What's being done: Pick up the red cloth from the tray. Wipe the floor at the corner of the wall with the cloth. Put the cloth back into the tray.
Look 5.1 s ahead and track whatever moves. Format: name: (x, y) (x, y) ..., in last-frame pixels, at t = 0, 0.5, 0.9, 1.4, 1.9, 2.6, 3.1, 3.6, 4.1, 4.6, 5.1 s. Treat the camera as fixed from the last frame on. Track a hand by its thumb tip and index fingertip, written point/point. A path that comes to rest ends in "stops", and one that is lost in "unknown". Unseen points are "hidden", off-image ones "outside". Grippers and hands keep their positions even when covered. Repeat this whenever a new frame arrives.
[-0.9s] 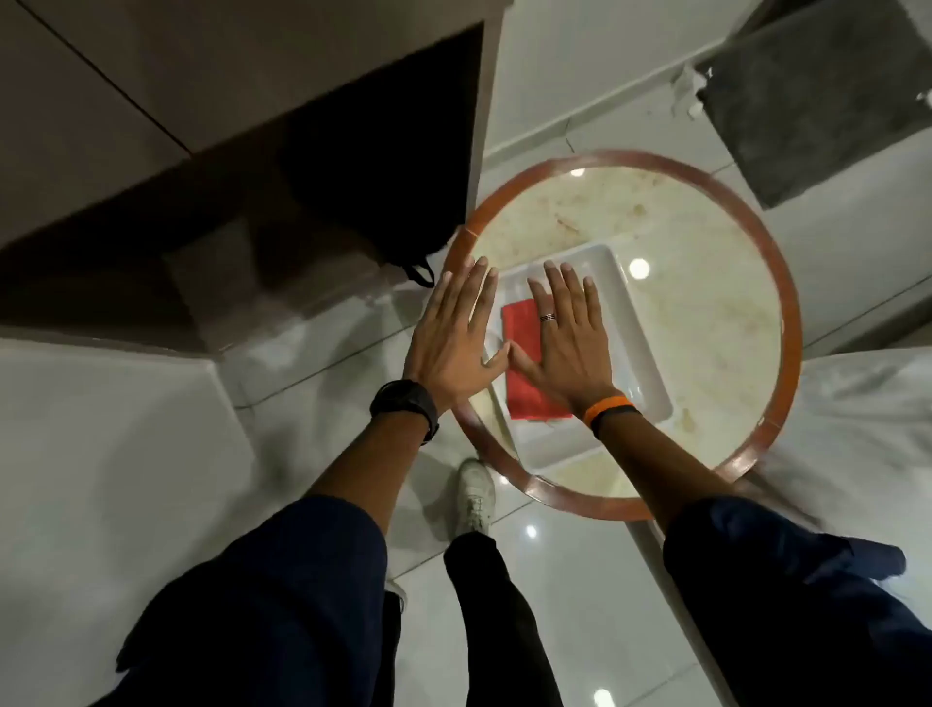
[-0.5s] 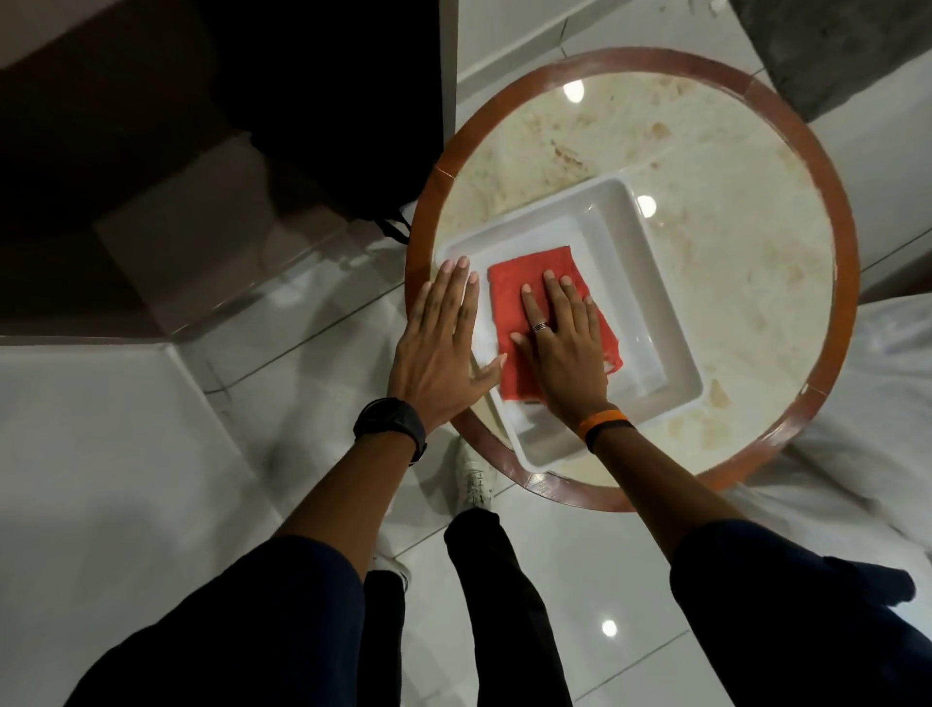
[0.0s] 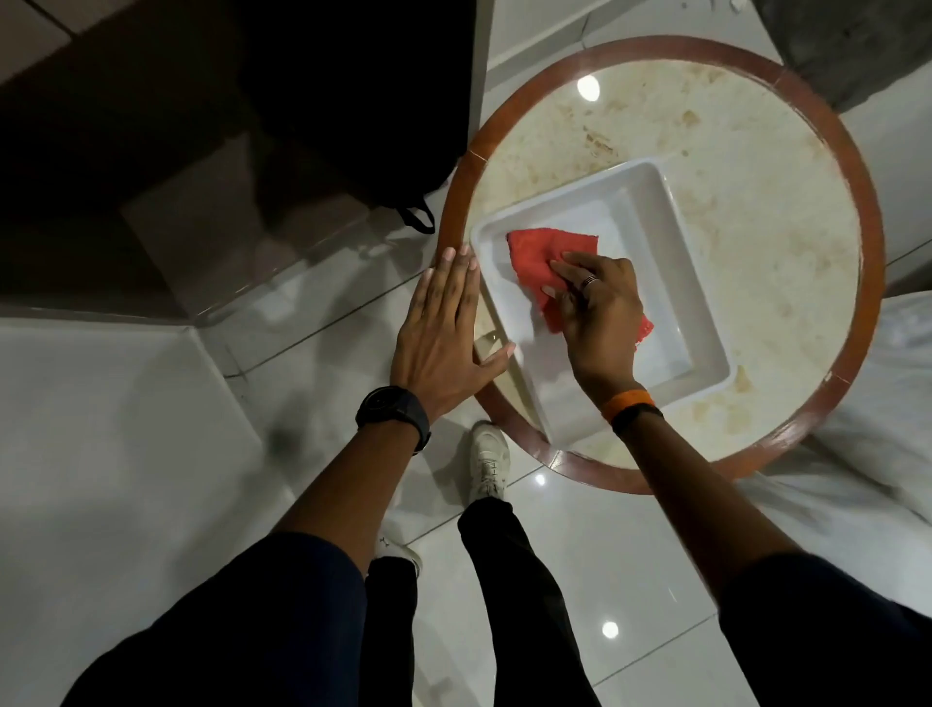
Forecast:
red cloth: (568, 284) (320, 390) (284, 428) (245, 399) (260, 418) (279, 448) (303, 488) (306, 494) (328, 510) (327, 442) (471, 326)
left hand: (505, 340)/(458, 260) (295, 439)/(247, 380) (246, 456)/(220, 404) (240, 443)/(227, 396) (234, 448)/(217, 395) (258, 483)/(241, 431) (268, 501)/(253, 450) (280, 521)/(266, 468) (294, 506)/(277, 488) (310, 441)/(306, 413) (473, 356)/(440, 257)
right hand: (560, 282)/(560, 259) (322, 399)/(318, 380) (286, 429)/(281, 412) (233, 405)/(243, 387) (252, 420)/(257, 408) (272, 452)/(278, 440) (289, 491)/(299, 477) (290, 499)/(304, 481) (333, 490)/(322, 493) (336, 438)/(325, 423) (496, 339)/(496, 295)

